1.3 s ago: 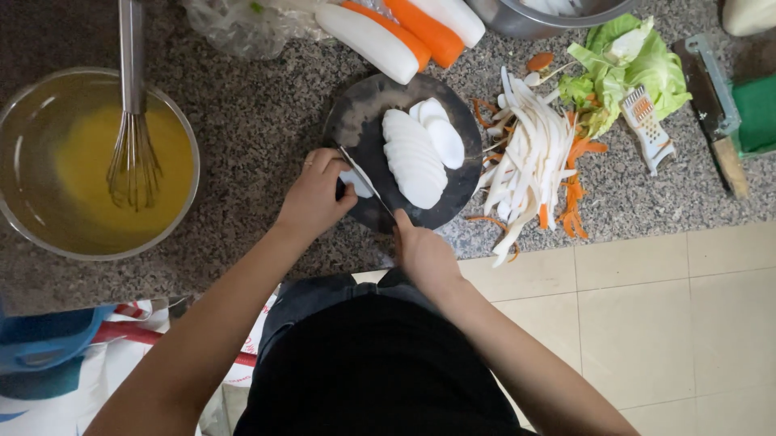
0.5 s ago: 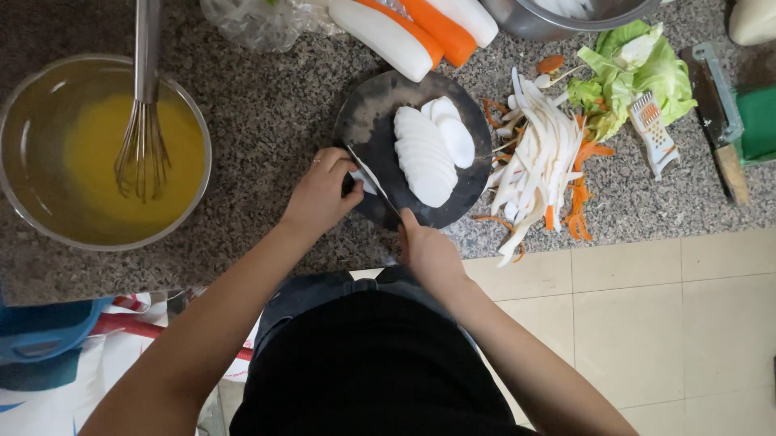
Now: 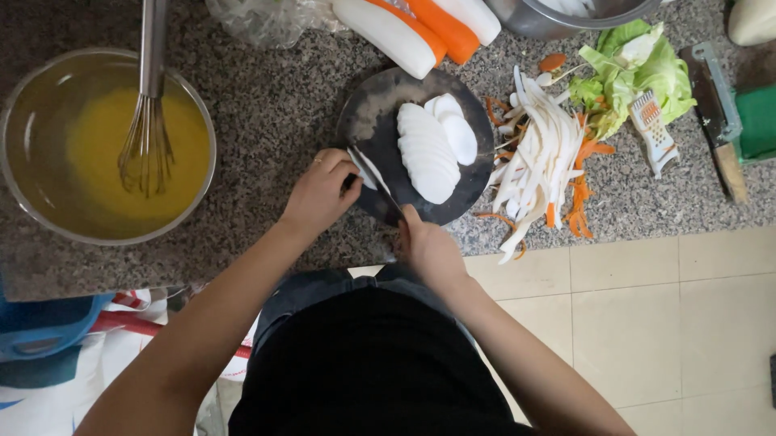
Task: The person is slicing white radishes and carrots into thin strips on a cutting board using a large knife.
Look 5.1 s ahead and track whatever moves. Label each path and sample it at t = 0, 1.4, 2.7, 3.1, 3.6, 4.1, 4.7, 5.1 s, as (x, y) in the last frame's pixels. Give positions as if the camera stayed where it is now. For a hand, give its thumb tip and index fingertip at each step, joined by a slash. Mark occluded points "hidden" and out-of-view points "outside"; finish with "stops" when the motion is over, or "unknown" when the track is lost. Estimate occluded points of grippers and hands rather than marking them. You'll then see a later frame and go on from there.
large kitchen knife: (384, 191) (526, 146) (644, 20) (642, 35) (556, 93) (510, 132) (423, 183) (404, 187)
stack of white radish slices: (366, 172) (509, 102) outside hidden hidden hidden hidden hidden
stack of white radish slices: hidden hidden hidden hidden (434, 173) (415, 184) (377, 188) (378, 190)
left hand: (357, 182)/(353, 176) (526, 47)/(535, 35) outside outside (422, 182)/(433, 145) (402, 198)/(418, 166) (372, 184)/(363, 149) (404, 207)/(352, 171)
right hand: (401, 228)/(408, 213) (528, 186)/(549, 148) (624, 81)/(653, 58) (625, 97)/(651, 84) (555, 148)/(575, 131) (520, 186)/(537, 165) (441, 219)/(435, 197) (433, 225)/(423, 203)

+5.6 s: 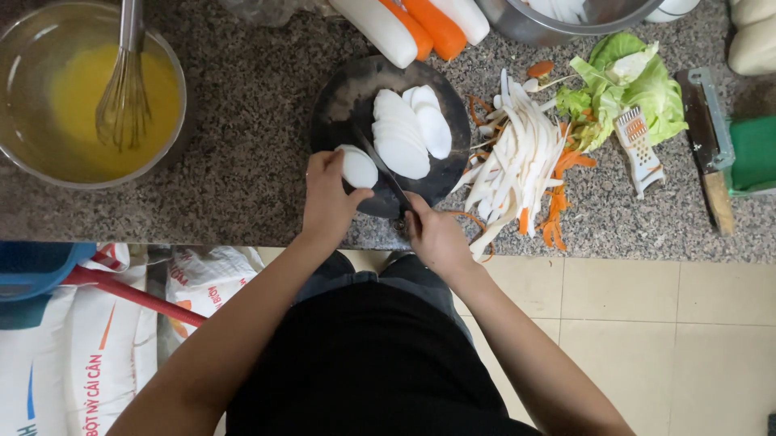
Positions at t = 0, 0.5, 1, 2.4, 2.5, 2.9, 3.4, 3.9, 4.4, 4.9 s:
left hand: (372, 190)/(342, 155) (371, 188)/(346, 150) (367, 174)/(355, 150) (355, 171)/(354, 163) stops

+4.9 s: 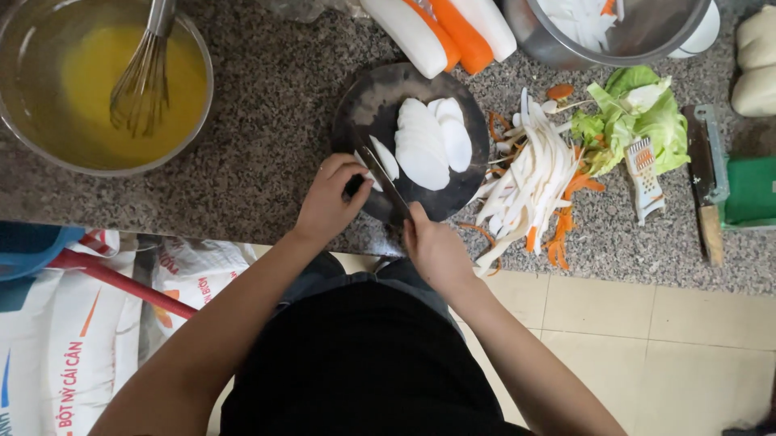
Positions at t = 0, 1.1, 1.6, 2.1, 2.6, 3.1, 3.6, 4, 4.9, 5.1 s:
large kitchen knife: (388, 185) (460, 156) (485, 153) (635, 70) (624, 72) (677, 71) (658, 90) (565, 115) (509, 166) (451, 162)
stack of white radish slices: (377, 165) (388, 171) (471, 116) (634, 34) (618, 46) outside hidden hidden hidden hidden
stack of white radish slices: hidden hidden hidden hidden hidden hidden hidden (428, 165) (387, 185) (384, 170)
left hand: (369, 181)/(366, 173) (361, 174)/(398, 157) (352, 169)/(364, 155) outside (588, 37)/(637, 36) outside (513, 65)/(521, 52) (417, 179)/(423, 146) (382, 179)/(385, 168) (379, 152)/(386, 139)
right hand: (409, 228)/(413, 212) (473, 198)/(475, 189) (496, 189)/(499, 178) (616, 131)/(660, 106) (612, 110)/(639, 90) (650, 121)/(677, 116) (635, 140)/(655, 134) (555, 169)/(579, 154) (506, 219)/(528, 197) (465, 218)/(466, 200)

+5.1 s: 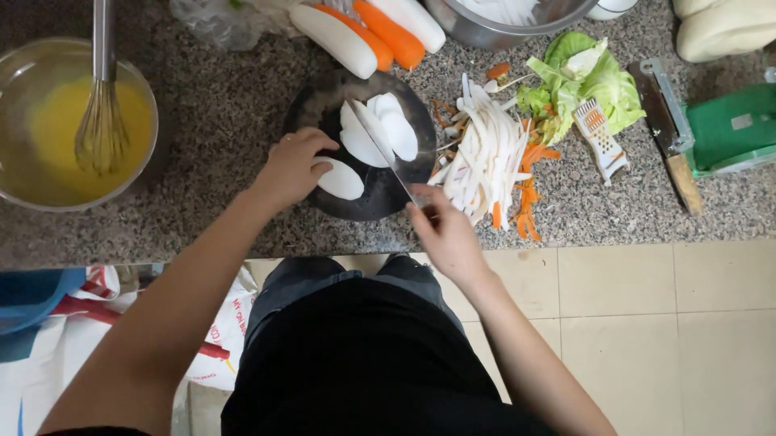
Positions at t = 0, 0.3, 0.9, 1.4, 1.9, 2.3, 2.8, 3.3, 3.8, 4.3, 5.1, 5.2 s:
large kitchen knife: (387, 160) (366, 180) (359, 183) (362, 183) (358, 185) (357, 183) (351, 184) (355, 183) (350, 188) stops
left hand: (331, 164)/(337, 151) (350, 207)/(306, 175) (345, 204)/(308, 166) (335, 183)/(334, 175) (335, 185)/(332, 172) (333, 185)/(331, 173) (331, 187)/(328, 172) (328, 190)/(326, 177) stops
right hand: (408, 208)/(411, 193) (392, 216)/(386, 203) (387, 224)/(380, 210) (386, 218)/(387, 206) (386, 224)/(387, 208) (382, 222)/(383, 204) (382, 226)/(383, 212) (377, 217)/(379, 203) (378, 231)/(381, 218) (373, 222)/(377, 215) stops

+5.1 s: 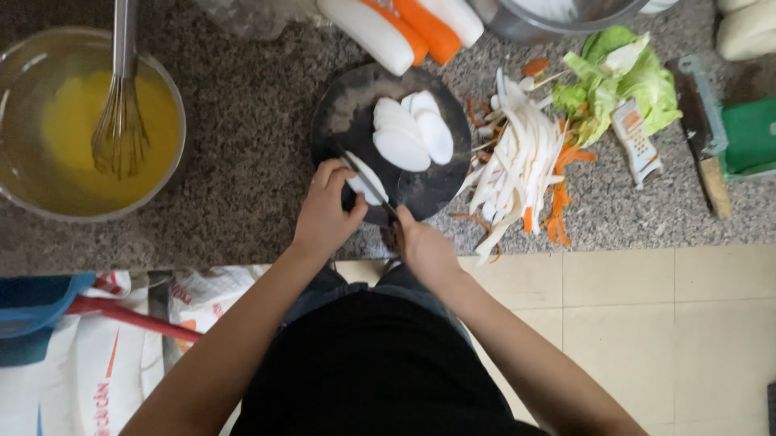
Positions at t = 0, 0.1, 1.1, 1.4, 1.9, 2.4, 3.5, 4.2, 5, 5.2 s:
large kitchen knife: (375, 194) (378, 190) (368, 189) (379, 178) (455, 150) (589, 36) outside outside (620, 55) (561, 83)
stack of white radish slices: (366, 180) (368, 178) (365, 176) (376, 164) (440, 123) outside outside hidden hidden hidden
stack of white radish slices: hidden hidden hidden hidden hidden hidden (448, 123) (448, 123) (420, 143) (417, 145)
thin white radish strips: hidden hidden hidden hidden hidden hidden (508, 53) (489, 65) hidden hidden
left hand: (359, 192)/(354, 178) (358, 192)/(353, 178) (358, 189)/(350, 176) (360, 187)/(354, 173) (359, 180)/(358, 175) outside outside (476, 92)/(469, 70) (418, 139)/(417, 110) (395, 158)/(416, 123)
right hand: (399, 230)/(402, 214) (399, 224)/(403, 214) (396, 228)/(398, 212) (410, 219)/(415, 211) (478, 189)/(479, 178) (599, 91)/(615, 64) (655, 22)/(683, 16) (610, 49)/(635, 40) (591, 120)/(608, 113) (543, 148)/(562, 139)

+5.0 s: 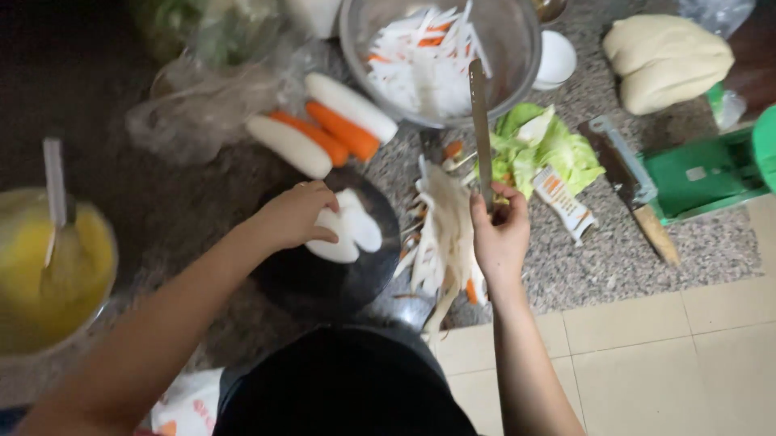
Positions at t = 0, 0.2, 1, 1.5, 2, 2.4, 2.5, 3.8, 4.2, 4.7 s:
large kitchen knife: (483, 143) (439, 175) (404, 236) (383, 245) (330, 287) (328, 279) (327, 279) (357, 260) (315, 284) (309, 274)
stack of white radish slices: (332, 246) (331, 247) (325, 261) (327, 277) (279, 275) (282, 286) (281, 287) (286, 286) (285, 282) (287, 272)
left hand: (334, 240)/(332, 214) (321, 258)/(331, 226) (319, 271)/(317, 252) (315, 286)/(327, 257) (296, 287)/(266, 276) (295, 289)/(265, 273) (296, 293)/(266, 273) (292, 263)/(276, 248) (280, 292)/(283, 286) (305, 286)/(280, 275)
right hand: (476, 198)/(491, 188) (439, 231)/(456, 218) (410, 289)/(427, 271) (397, 297)/(411, 277) (355, 323)/(351, 310) (357, 319)/(351, 307) (355, 319)/(349, 308) (375, 309)/(374, 294) (344, 327)/(333, 305) (343, 311)/(328, 286)

